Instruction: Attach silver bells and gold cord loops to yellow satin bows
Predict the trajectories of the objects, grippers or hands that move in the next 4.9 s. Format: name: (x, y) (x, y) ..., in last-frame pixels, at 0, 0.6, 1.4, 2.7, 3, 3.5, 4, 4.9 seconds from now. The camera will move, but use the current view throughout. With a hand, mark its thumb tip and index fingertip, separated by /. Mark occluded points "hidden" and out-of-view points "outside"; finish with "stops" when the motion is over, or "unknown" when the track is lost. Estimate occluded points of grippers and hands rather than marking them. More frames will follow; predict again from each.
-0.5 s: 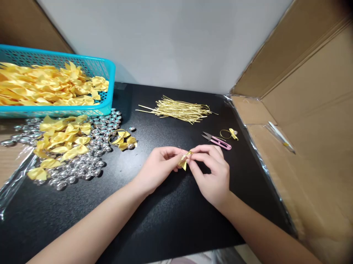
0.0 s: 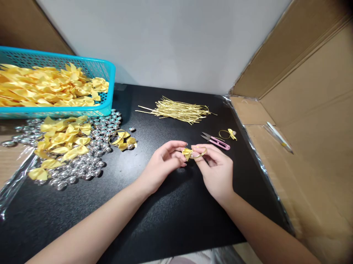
left hand: (188, 160)/(187, 147) (188, 150)/(187, 153) (187, 149)/(183, 155) (187, 154)/(181, 153) (189, 157)/(178, 151) (187, 161)/(181, 151) (190, 160)/(187, 155) (193, 162)/(191, 158)
right hand: (195, 154)/(191, 153) (193, 155)/(190, 153) (188, 166)/(186, 171) (190, 160)/(189, 164) (191, 159)/(190, 163) (191, 157)/(186, 158) (194, 153)/(192, 157) (194, 153)/(193, 157)

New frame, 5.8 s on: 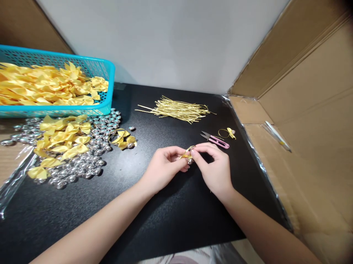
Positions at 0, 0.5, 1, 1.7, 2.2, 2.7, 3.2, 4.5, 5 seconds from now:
left hand: (194, 160)/(192, 159) (195, 161)/(191, 163) (194, 156)/(192, 157) (192, 161)/(192, 159) (193, 158)/(190, 160) (194, 160)/(190, 164) (190, 156)/(187, 159) (190, 159)/(185, 161) (191, 163)/(189, 155)

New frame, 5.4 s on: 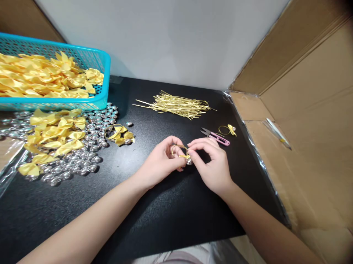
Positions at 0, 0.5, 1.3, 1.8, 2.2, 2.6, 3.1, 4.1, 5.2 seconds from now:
left hand: (189, 163)/(184, 150) (190, 163)/(183, 148) (190, 161)/(182, 153) (192, 160)/(187, 158) (188, 154)/(182, 153) (187, 155)/(182, 154) (192, 162)/(183, 160) (188, 162)/(180, 160) (189, 160)/(182, 160)
right hand: (191, 150)/(190, 155) (189, 152)/(189, 157) (189, 151)/(190, 158) (189, 150)/(189, 157) (192, 148)/(193, 154) (205, 145)/(202, 144) (191, 155)/(194, 159) (192, 154)/(192, 159) (194, 149)/(194, 153)

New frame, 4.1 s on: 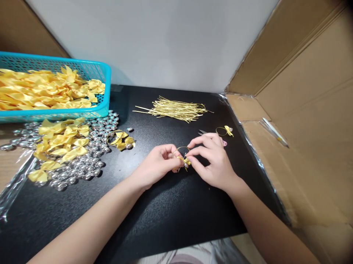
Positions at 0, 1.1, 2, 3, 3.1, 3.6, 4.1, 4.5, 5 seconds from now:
yellow satin bow with silver bell and gold cord loop: (185, 161) (186, 159) (184, 163) (173, 175) (172, 175) (171, 180) (181, 163) stops
left hand: (186, 164)/(179, 162) (187, 161)/(180, 161) (182, 165)/(178, 165) (171, 176)/(168, 173) (171, 177)/(168, 174) (170, 183)/(170, 179) (177, 163)/(175, 164) stops
right hand: (190, 156)/(190, 160) (192, 151)/(191, 155) (190, 153)/(189, 157) (182, 163)/(183, 170) (182, 164)/(183, 171) (179, 168)/(182, 175) (190, 155)/(189, 160) (190, 154)/(189, 158) (190, 153)/(189, 156)

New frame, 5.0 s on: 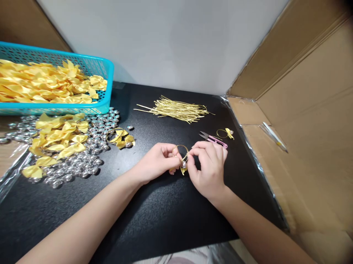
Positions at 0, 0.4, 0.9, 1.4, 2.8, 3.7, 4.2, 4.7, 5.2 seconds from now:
yellow satin bow with silver bell and gold cord loop: (183, 164) (182, 163) (181, 162) (180, 156) (174, 162) (181, 156) (185, 158) stops
left hand: (179, 165)/(178, 165) (179, 165)/(177, 166) (179, 165)/(177, 164) (183, 162)/(184, 160) (180, 166)/(176, 170) (188, 155)/(183, 160) (189, 157)/(187, 165) (187, 158)/(187, 152) (188, 158)/(182, 156)
right hand: (191, 154)/(189, 157) (190, 155)/(190, 158) (189, 155)/(187, 158) (191, 153)/(189, 157) (184, 161)/(184, 166) (188, 155)/(187, 156) (189, 153)/(188, 156) (192, 150)/(192, 155) (187, 155)/(187, 158)

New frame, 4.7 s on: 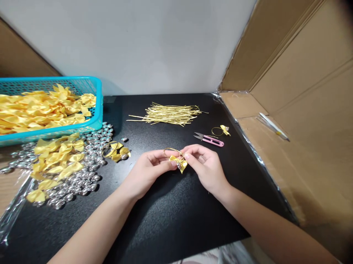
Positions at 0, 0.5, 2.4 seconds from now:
left hand: (180, 164)/(180, 157) (181, 163)/(176, 162) (174, 157)/(169, 155)
right hand: (184, 155)/(185, 159) (180, 160)/(180, 163) (206, 135)/(209, 130)

